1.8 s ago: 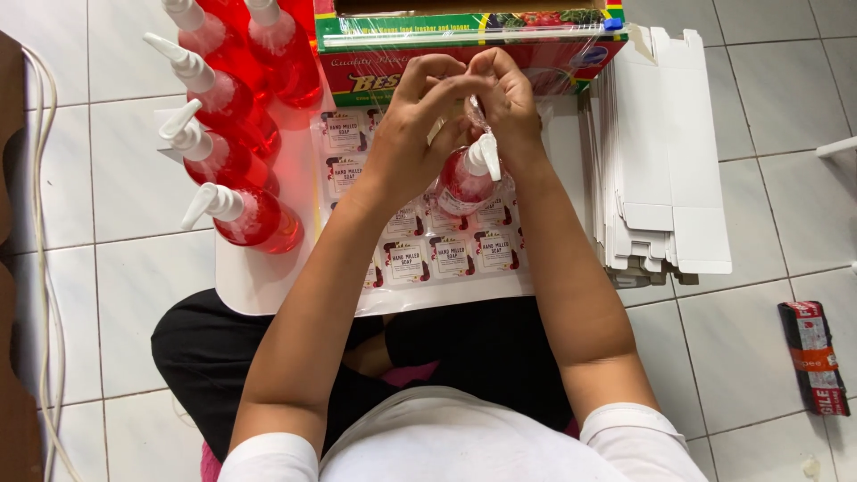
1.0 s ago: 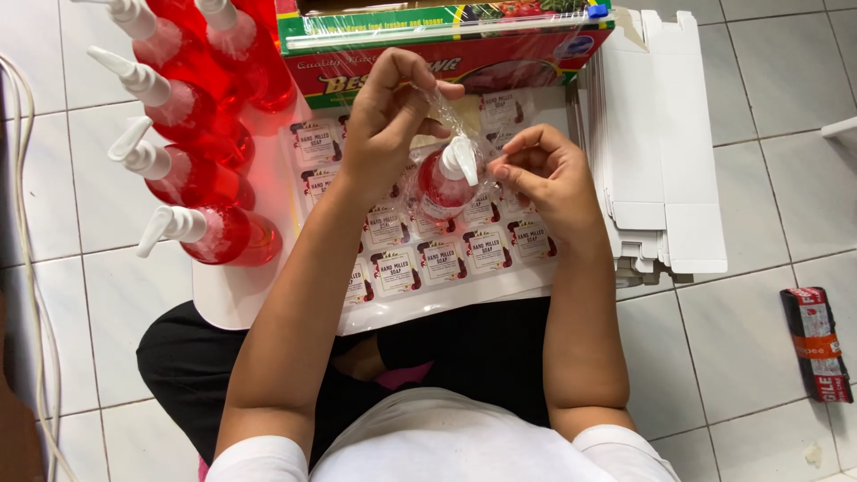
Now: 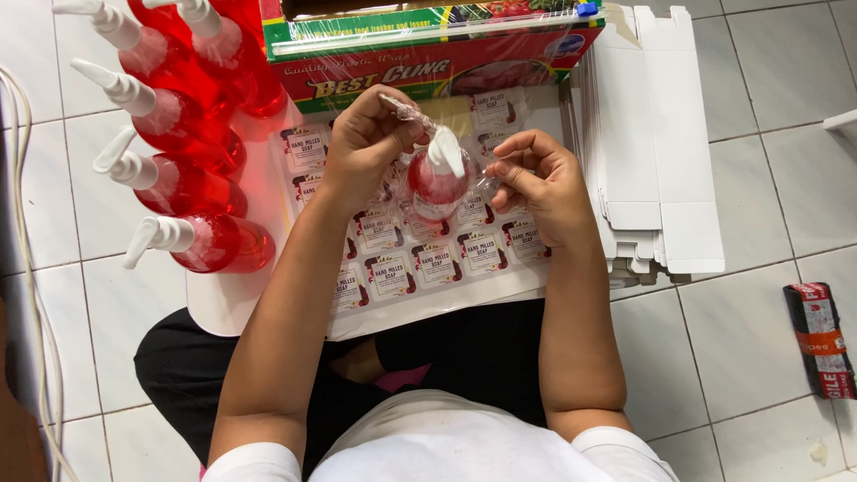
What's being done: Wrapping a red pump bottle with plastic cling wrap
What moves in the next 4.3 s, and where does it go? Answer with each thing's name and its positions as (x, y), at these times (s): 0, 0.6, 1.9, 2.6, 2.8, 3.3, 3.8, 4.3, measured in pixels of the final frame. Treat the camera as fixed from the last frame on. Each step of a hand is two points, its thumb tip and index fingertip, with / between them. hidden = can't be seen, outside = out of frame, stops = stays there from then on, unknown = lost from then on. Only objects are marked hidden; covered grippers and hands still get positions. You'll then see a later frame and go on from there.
sheet of clear cling wrap: (442, 137) (449, 140) (427, 158) (422, 155) (432, 144) (434, 136) stops
left hand: (417, 131)/(411, 112) (417, 150)/(401, 59) (414, 203)/(410, 204) (377, 189)/(376, 193) (455, 205)/(404, 119) (465, 216)/(439, 150) (457, 221)/(439, 146) (453, 223)/(444, 150)
right hand: (497, 166)/(500, 151) (492, 175)/(488, 161) (478, 186)/(471, 175) (472, 184)/(473, 182) (471, 187)/(472, 182) (476, 183)/(477, 178) (474, 211)/(471, 179) (477, 187)/(485, 180)

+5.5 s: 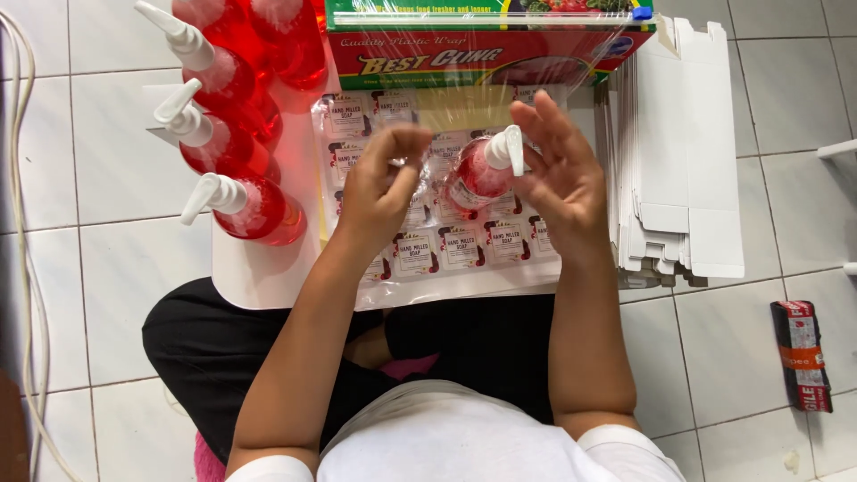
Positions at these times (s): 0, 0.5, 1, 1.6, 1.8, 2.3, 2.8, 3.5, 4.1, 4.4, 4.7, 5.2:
sheet of clear cling wrap: (462, 127) (443, 134) (441, 134) (454, 122) (457, 121) (458, 121) (459, 112) (454, 119) (456, 113) (460, 104) (471, 96) (467, 95)
left hand: (413, 167)/(432, 137) (426, 211)/(434, 186) (421, 211)/(428, 198) (434, 153)/(443, 150) (446, 154)/(450, 148) (451, 158)/(456, 154) (419, 146)/(437, 114) (434, 160)/(438, 151) (434, 189)/(460, 135) (448, 189)/(440, 125) (459, 175)/(462, 116) (458, 166)/(455, 108)
right hand: (506, 175)/(535, 97) (456, 200)/(460, 153) (455, 197)/(457, 146) (459, 199)/(462, 158) (457, 199)/(463, 155) (458, 200)/(460, 153) (457, 199)/(459, 152) (458, 198)/(459, 150) (460, 199)/(462, 152) (454, 208)/(462, 120) (457, 214)/(470, 116) (466, 209)/(480, 116)

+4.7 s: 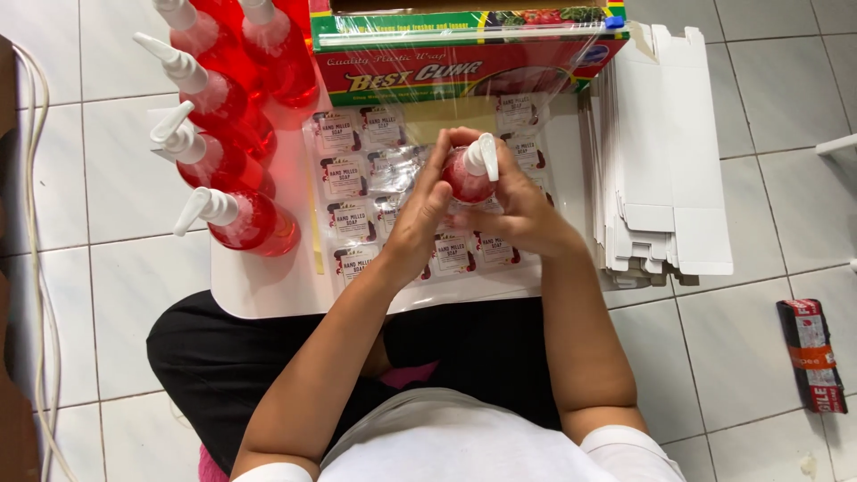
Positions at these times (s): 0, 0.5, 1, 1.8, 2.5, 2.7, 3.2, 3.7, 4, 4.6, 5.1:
blue slide cutter: (613, 23) (613, 23) (613, 21) (613, 19) (606, 22) (605, 23) (556, 23) (443, 30) (390, 37) (327, 44) (330, 35)
left hand: (447, 188)/(450, 132) (445, 180)/(442, 126) (433, 158)/(447, 129) (395, 153)/(414, 158) (406, 157)/(422, 160) (413, 160)/(426, 162) (408, 158)/(423, 160) (401, 155)/(413, 156) (391, 138)/(394, 134) (390, 149)/(397, 148) (381, 139)/(387, 135)
right hand: (446, 225)/(456, 132) (456, 220)/(466, 132) (585, 66)/(580, 24) (616, 15)/(617, 4) (615, 19)/(609, 6) (615, 18)/(604, 8) (566, 15)/(559, 3) (452, 26)/(442, 12) (399, 42)/(390, 24) (343, 47)/(328, 29) outside

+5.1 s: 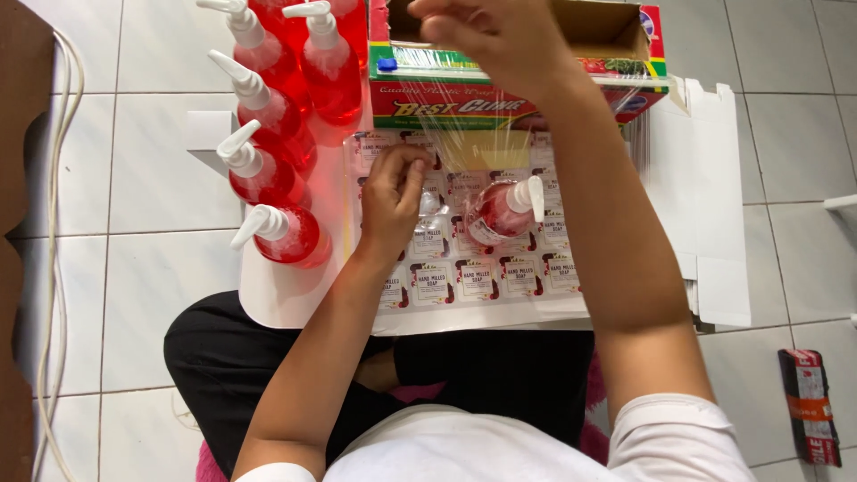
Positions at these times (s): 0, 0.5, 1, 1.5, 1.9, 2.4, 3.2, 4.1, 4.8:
sheet of clear cling wrap: (485, 153) (495, 148) (499, 147) stops
left hand: (423, 165)/(429, 161) (407, 132)/(407, 120) (411, 102)/(417, 112) (421, 94)/(428, 99) (420, 95)/(427, 103) (423, 98)/(429, 106) (428, 103)/(428, 113) (406, 100)/(419, 116) (420, 114)/(448, 100)
right hand: (426, 32)/(417, 2) (617, 90)/(622, 89) (632, 111)/(618, 119) (616, 111)/(604, 107) (610, 112)/(603, 112) (612, 112)/(603, 112) (602, 111)/(597, 125) (606, 110)/(592, 116) (607, 113)/(593, 110)

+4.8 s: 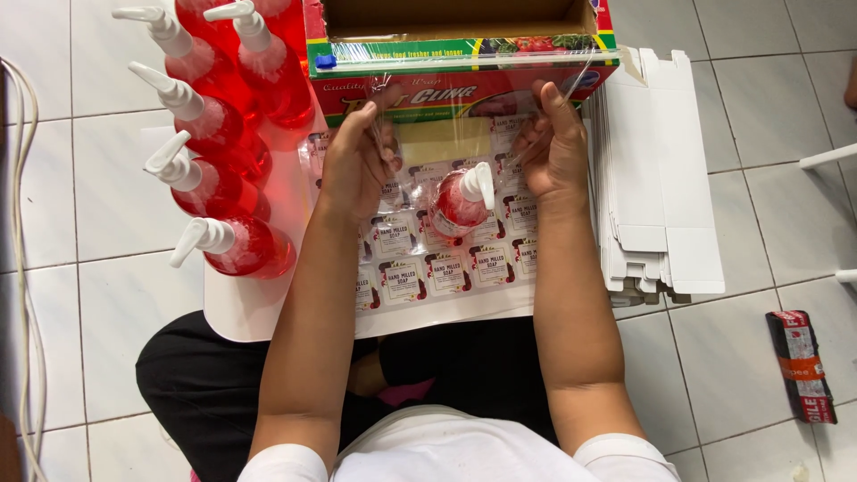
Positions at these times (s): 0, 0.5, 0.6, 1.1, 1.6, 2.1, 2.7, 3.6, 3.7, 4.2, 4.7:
left hand: (364, 106)/(395, 91) (395, 109)/(408, 102) (394, 109)/(405, 100) (395, 110)/(403, 101) (396, 114)/(403, 103) (399, 116)/(405, 103) (401, 116)/(407, 102) (402, 117)/(408, 104) (402, 116)/(408, 101) (410, 120)/(423, 109) (403, 113)/(414, 102)
right hand: (553, 89)/(542, 88) (538, 90)/(532, 86) (537, 90)/(532, 84) (542, 88)/(535, 88) (544, 90)/(538, 88) (544, 92)/(538, 90) (542, 92)/(538, 88) (549, 93)/(538, 89) (549, 90)/(536, 89) (548, 93)/(538, 85) (531, 99)/(537, 85)

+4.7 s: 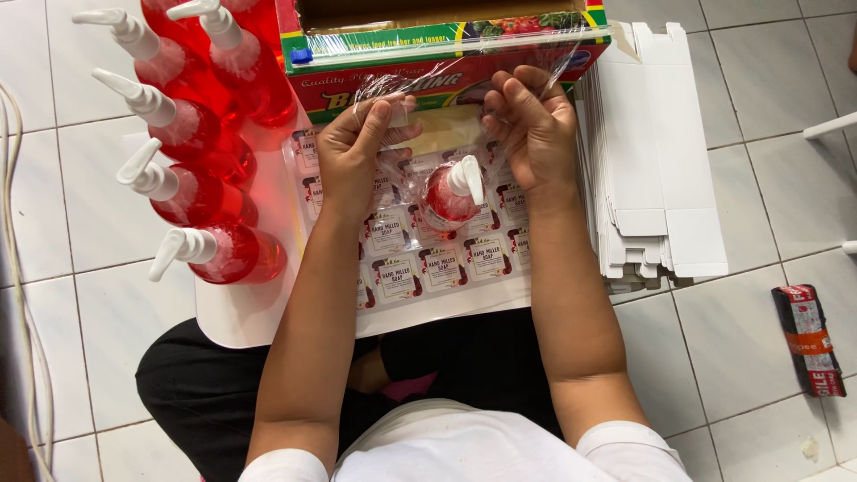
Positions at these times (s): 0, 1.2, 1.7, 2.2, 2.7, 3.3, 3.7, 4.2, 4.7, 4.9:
left hand: (384, 109)/(396, 96) (381, 106)/(393, 96) (384, 110)/(394, 99) (386, 109)/(394, 97) (387, 110)/(395, 100) (369, 106)/(388, 100) (357, 99)/(378, 90) (344, 96)/(368, 83) (343, 93)/(370, 92) (337, 89)/(372, 88)
right hand: (516, 87)/(522, 72) (516, 89)/(523, 71) (522, 83)/(520, 62) (522, 84)/(524, 65) (526, 85)/(529, 67) (568, 71)/(532, 71) (572, 73)/(535, 70) (577, 75)/(538, 68) (585, 78)/(554, 73) (586, 80)/(558, 81)

